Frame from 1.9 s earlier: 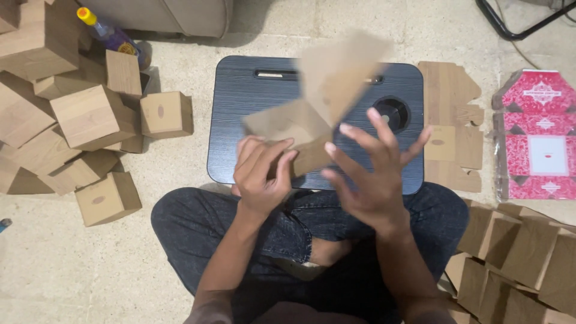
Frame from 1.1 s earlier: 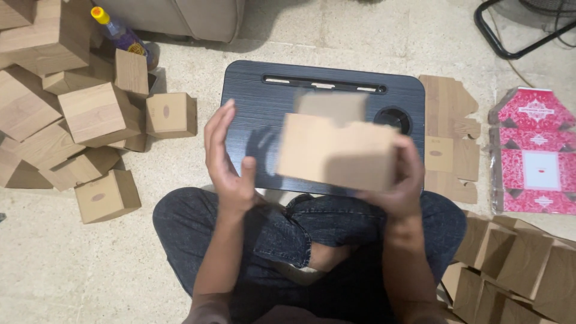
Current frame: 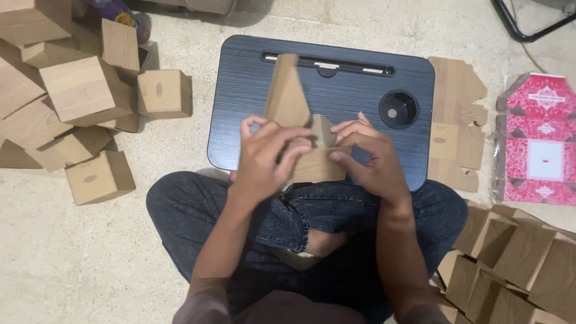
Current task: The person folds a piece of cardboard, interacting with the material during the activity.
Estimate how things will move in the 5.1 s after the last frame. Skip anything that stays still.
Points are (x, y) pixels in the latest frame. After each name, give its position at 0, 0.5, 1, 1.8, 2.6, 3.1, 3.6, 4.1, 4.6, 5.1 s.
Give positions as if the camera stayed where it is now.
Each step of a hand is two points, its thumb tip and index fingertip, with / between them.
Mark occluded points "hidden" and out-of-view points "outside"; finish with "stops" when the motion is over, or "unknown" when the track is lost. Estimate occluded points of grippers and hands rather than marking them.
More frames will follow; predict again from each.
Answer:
wood-grain cardboard box with lid: (308, 144) (317, 139) (316, 151) (315, 153) (320, 153) (332, 151) (347, 94) (316, 96) (325, 155) (321, 200)
left hand: (309, 147)/(309, 134) (276, 130)/(272, 117) (302, 135)/(302, 134) (311, 143)/(313, 146) (322, 150)/(322, 156) (336, 176)/(334, 145) (312, 136)/(324, 131) (263, 114)/(252, 103) (312, 126)/(311, 120) (305, 182)/(314, 132)
right hand: (325, 157)/(335, 158) (362, 138)/(367, 149) (341, 145)/(336, 160) (340, 144)/(336, 163) (337, 146)/(335, 166) (354, 141)/(351, 159) (334, 131)/(335, 140) (353, 123)/(358, 109) (375, 145)/(354, 104) (343, 148)/(341, 150)

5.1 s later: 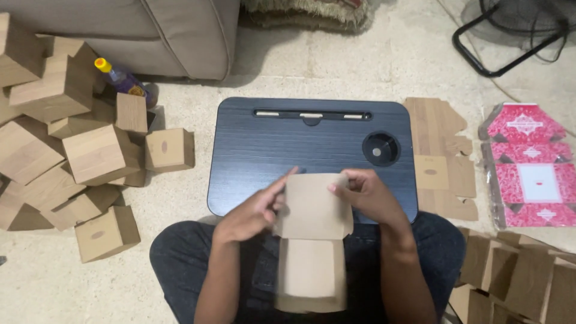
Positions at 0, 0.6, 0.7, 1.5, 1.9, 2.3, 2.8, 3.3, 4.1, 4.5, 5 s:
wood-grain cardboard box with lid: (312, 241) (310, 262) (314, 263) (305, 242) (303, 271) (302, 273) (308, 217) (317, 168) (304, 179) (306, 175) (303, 169)
left hand: (293, 226)/(302, 177) (289, 199)/(299, 190) (289, 199)/(299, 189) (304, 208)/(309, 196) (288, 210)/(305, 187) (283, 211)/(296, 172) (267, 179)/(267, 151) (287, 174)/(283, 146) (282, 174)/(285, 152) (274, 170)/(280, 158) (269, 177)/(270, 169)
right hand: (331, 189)/(330, 191) (320, 196)/(312, 192) (324, 197)/(314, 191) (310, 204)/(306, 192) (333, 216)/(312, 184) (337, 214)/(316, 182) (346, 179)/(345, 170) (382, 170)/(370, 127) (345, 190)/(337, 138) (345, 179)/(336, 137) (338, 179)/(329, 137)

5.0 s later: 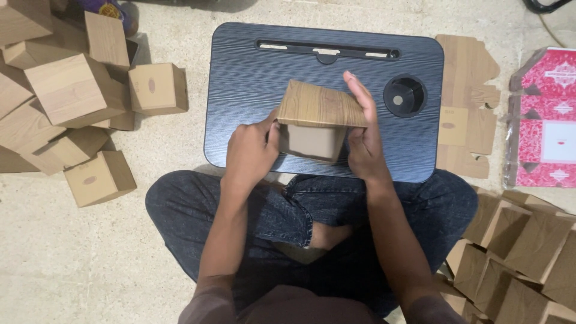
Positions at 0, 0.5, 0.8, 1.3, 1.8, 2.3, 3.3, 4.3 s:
wood-grain cardboard box with lid: (317, 119) (330, 117) (331, 118) (333, 116) (340, 116) (343, 116) (340, 117) (336, 105)
left hand: (274, 127)/(275, 117) (293, 137)/(290, 124) (293, 141)/(291, 123) (294, 142)/(291, 124) (297, 142)/(295, 126) (301, 145)/(298, 129) (325, 164)/(331, 117) (317, 139)/(328, 126)
right hand: (361, 133)/(352, 79) (374, 136)/(388, 108) (383, 108)/(380, 121) (390, 114)/(393, 127) (399, 113)/(399, 120) (408, 110)/(406, 117) (364, 158)/(353, 116) (350, 144)/(338, 124)

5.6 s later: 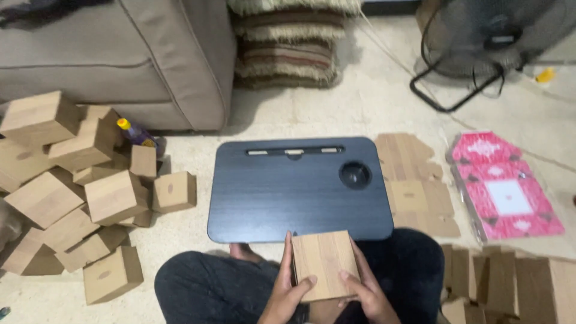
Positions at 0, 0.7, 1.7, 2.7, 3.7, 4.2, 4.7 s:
wood-grain cardboard box with lid: (324, 265) (420, 255) outside hidden hidden hidden hidden
flat die-cut cardboard box blank: (414, 184) (414, 184) (414, 184) (409, 177) (412, 175) (467, 169) (363, 175)
left hand: (316, 271)/(287, 232) (408, 272)/(387, 233) outside (437, 191)/(405, 181) (445, 222)/(450, 212) unknown
right hand: (343, 271)/(349, 237) (452, 273)/(458, 243) outside (422, 194)/(456, 189) (421, 194)/(445, 191) (467, 179)/(496, 176) (380, 201)/(401, 196)

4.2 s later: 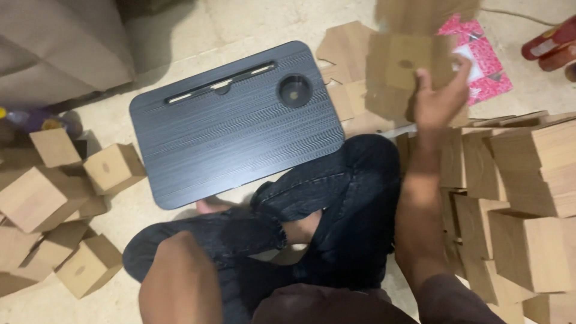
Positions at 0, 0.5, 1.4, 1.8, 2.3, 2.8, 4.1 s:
flat die-cut cardboard box blank: (416, 59) (303, 101) (260, 159) (204, 176) (251, 206) (232, 170) (256, 155)
right hand: (417, 71)/(446, 59) (324, 128)/(346, 116) (296, 179)/(307, 148) (287, 242)/(288, 246) (280, 174)/(287, 185) (273, 208)/(257, 204) (252, 147)/(236, 132)

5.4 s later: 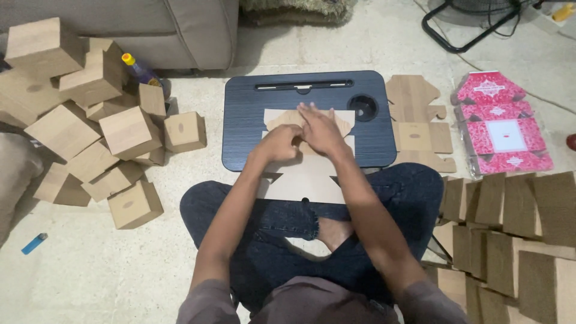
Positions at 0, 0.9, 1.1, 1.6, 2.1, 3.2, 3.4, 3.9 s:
flat die-cut cardboard box blank: (306, 157) (311, 159) (310, 146) (307, 138) (310, 152) (314, 161) stops
left hand: (294, 149)/(305, 141) (282, 126)/(282, 116) (281, 109)/(274, 117) (309, 156)/(307, 139) (328, 154)/(312, 142) (312, 207)/(313, 203) (311, 151)/(304, 132) (307, 148)/(296, 124)
right hand: (307, 126)/(299, 110) (333, 128)/(332, 114) (331, 100)/(333, 106) (343, 91)/(335, 96) (332, 120)/(328, 126) (292, 154)/(300, 129) (297, 156)/(296, 128) (317, 141)/(317, 127)

